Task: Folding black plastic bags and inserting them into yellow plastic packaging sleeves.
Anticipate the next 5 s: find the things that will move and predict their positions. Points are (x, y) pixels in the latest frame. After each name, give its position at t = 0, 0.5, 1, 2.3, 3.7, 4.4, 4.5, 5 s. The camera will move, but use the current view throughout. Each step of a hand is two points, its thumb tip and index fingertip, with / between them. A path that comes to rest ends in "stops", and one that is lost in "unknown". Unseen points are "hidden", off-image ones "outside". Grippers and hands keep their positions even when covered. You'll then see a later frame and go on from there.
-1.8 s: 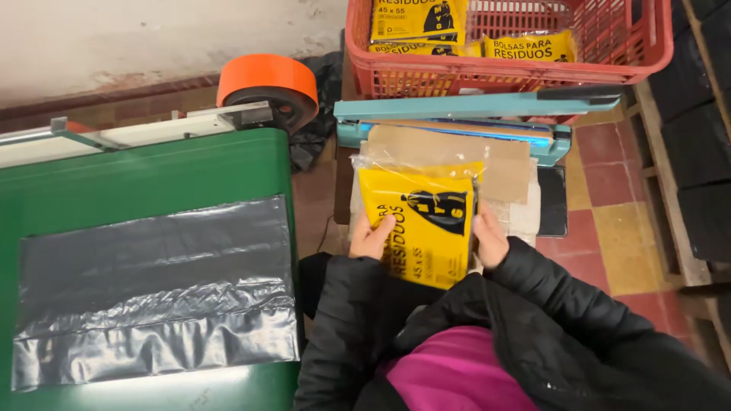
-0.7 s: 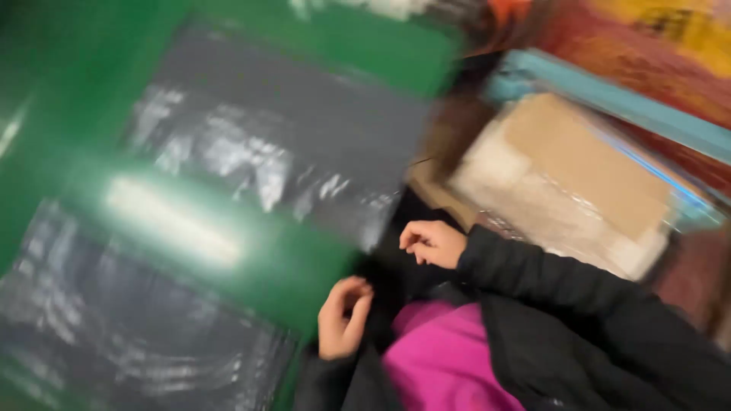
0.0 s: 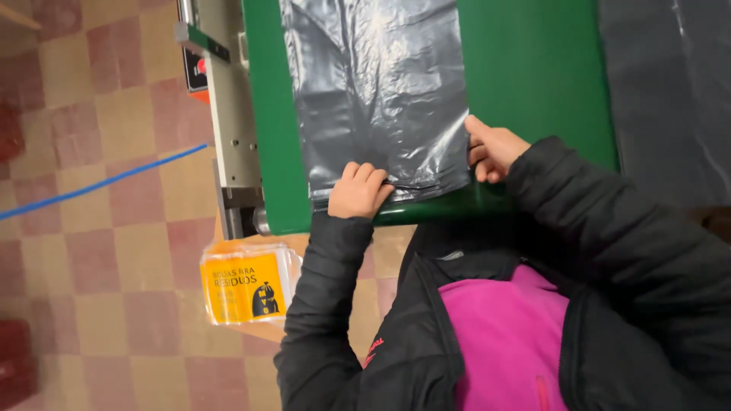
stack of black plastic bags: (377, 91) (372, 84) (417, 70) (403, 83) (488, 120) (451, 110) stops
stack of black plastic bags: (674, 97) (674, 97) (674, 97) (674, 97) (674, 97) outside outside (712, 10)
left hand: (382, 185)/(380, 173) (377, 187)/(375, 182) (367, 210)/(361, 192) (339, 85)/(331, 75) (415, 114)/(403, 124) (628, 178)/(650, 172) (636, 185)/(667, 174) (550, 34)/(533, 31)
right hand: (470, 120)/(469, 154) (452, 151)/(468, 115) (555, 164)/(537, 172) (481, 58)/(469, 42) (528, 139)/(511, 133) (642, 218)/(637, 201) (713, 219)/(729, 207) outside

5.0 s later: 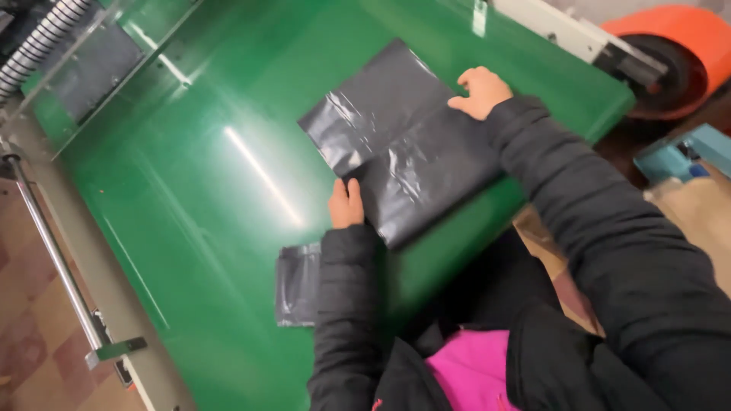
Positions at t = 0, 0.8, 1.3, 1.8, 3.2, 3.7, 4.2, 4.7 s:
stack of black plastic bags: (405, 143) (405, 144) (434, 168) (426, 160) (491, 150) (497, 157) (503, 164) (514, 212)
yellow printed packaging sleeve: hidden hidden hidden hidden outside outside outside (405, 178)
left hand: (354, 182)/(345, 184) (354, 183)/(351, 196) (359, 192)/(354, 207) (422, 238)/(412, 206) (382, 316)/(372, 304) outside outside (433, 208)/(424, 199)
right hand: (450, 108)/(461, 88) (399, 77)/(403, 66) (528, 138)/(509, 135) (425, 204)/(413, 180) (459, 192)/(456, 180) unknown

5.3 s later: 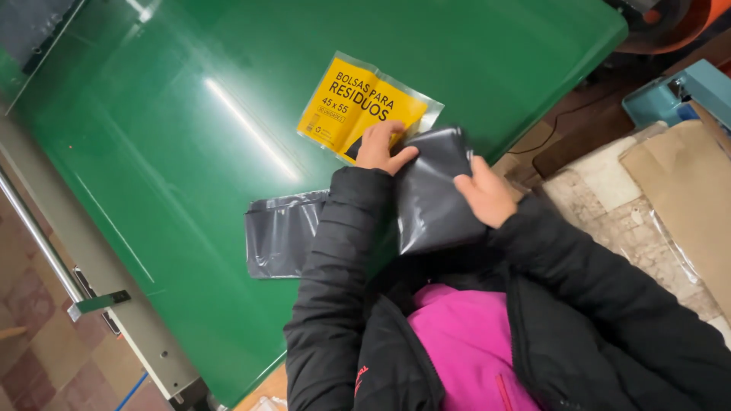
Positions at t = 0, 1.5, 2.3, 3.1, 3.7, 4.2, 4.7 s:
stack of black plastic bags: (283, 234) (283, 234) (283, 234) (319, 210) (363, 173) hidden hidden
stack of black plastic bags: (437, 192) (473, 270) hidden hidden hidden hidden hidden
yellow printed packaging sleeve: (363, 111) (402, 215) (345, 121) (416, 107) stops
left hand: (409, 146)/(401, 134) (402, 284)/(394, 280) (299, 200)/(283, 196) (274, 213)/(259, 211) (267, 381)/(268, 383) outside outside
right hand: (457, 179)/(460, 164) (490, 225)/(495, 232) (398, 26)/(410, 64) (384, 149)/(394, 142) (371, 170)/(374, 163) unknown

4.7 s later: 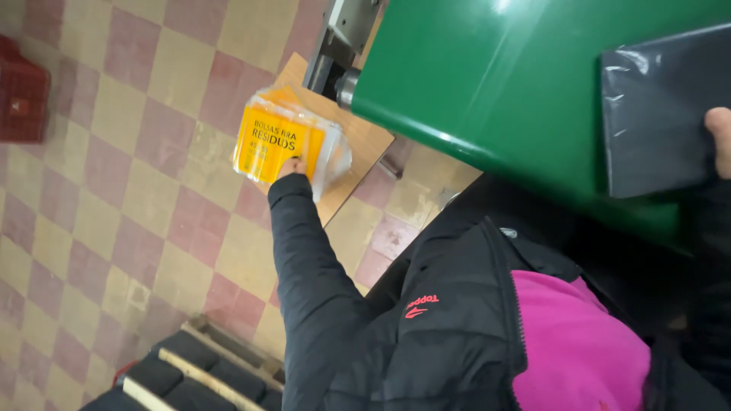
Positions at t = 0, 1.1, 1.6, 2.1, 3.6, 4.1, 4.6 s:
stack of black plastic bags: hidden (663, 202) (586, 186) (619, 170) (564, 233) outside hidden
yellow printed packaging sleeve: (278, 143) (679, 27) (727, 12) outside (636, 155) outside outside
left hand: (300, 160)/(297, 162) (634, 108)/(633, 100) (689, 116)/(695, 109) (718, 83)/outside (515, 201)/(519, 197) outside outside

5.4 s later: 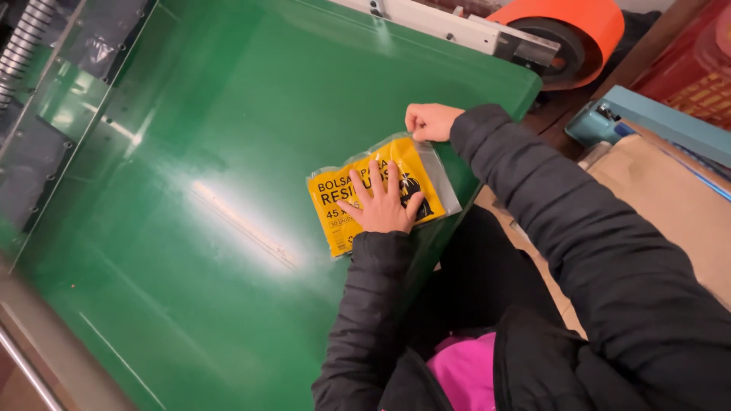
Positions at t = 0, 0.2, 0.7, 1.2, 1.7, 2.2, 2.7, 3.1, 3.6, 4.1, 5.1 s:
yellow printed packaging sleeve: hidden hidden (420, 255) (638, 248) (706, 294) (694, 274) outside outside (725, 265) (725, 267) (720, 272)
yellow printed packaging sleeve: (379, 194) (379, 196) (388, 261) (602, 293) (646, 259) (618, 206) (626, 197) (645, 188) stops
light blue heat sealer arm: (680, 128) (680, 128) (680, 128) (680, 128) (680, 128) (680, 128) (680, 128) (680, 128) outside outside outside
left hand: (419, 191)/(389, 162) (420, 197)/(388, 166) (409, 247)/(349, 188) (571, 265)/(580, 236) (621, 201)/(620, 201) (614, 151)/(594, 153) (621, 148)/(605, 137) (665, 229)/(677, 181) (708, 288)/outside (700, 295)/(729, 251) (643, 271)/(655, 261)
right hand: (414, 137)/(413, 130) (412, 135)/(406, 123) (374, 221)/(348, 213) outside/(713, 221) outside outside outside (682, 252)/(725, 218) outside outside outside

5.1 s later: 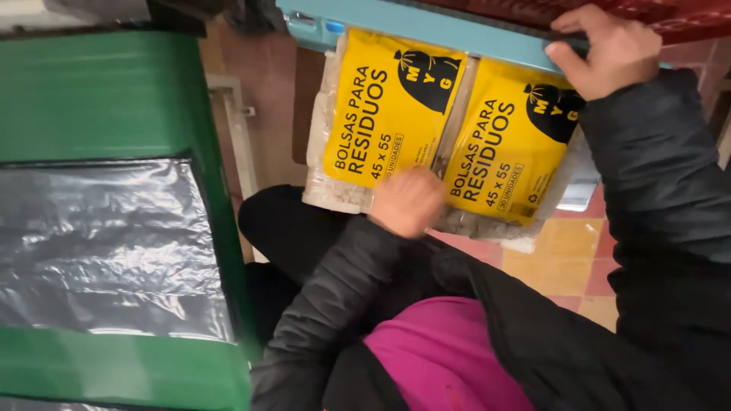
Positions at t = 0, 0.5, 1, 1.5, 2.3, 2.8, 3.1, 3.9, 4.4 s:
yellow printed packaging sleeve: (512, 143) (512, 143) (502, 130) (502, 155) outside hidden hidden hidden hidden
yellow printed packaging sleeve: (392, 111) (396, 114) (394, 117) (374, 176) outside hidden hidden hidden hidden
light blue heat sealer arm: (480, 40) (498, 38) (518, 3) (518, 3) (518, 3) (518, 3) hidden hidden hidden
left hand: (433, 199)/(436, 186) (348, 94)/(332, 92) (381, 110)/(371, 97) (346, 180)/(346, 153) (278, 275)/(224, 237) (264, 391)/(253, 387) outside outside outside
right hand: (555, 46)/(564, 26) (573, 36)/(580, 26) (518, 143)/(567, 123) (527, 169)/(545, 164) outside (305, 282)/(300, 280) (226, 400)/(222, 383) (240, 406)/(253, 394) (88, 384)/(77, 374)

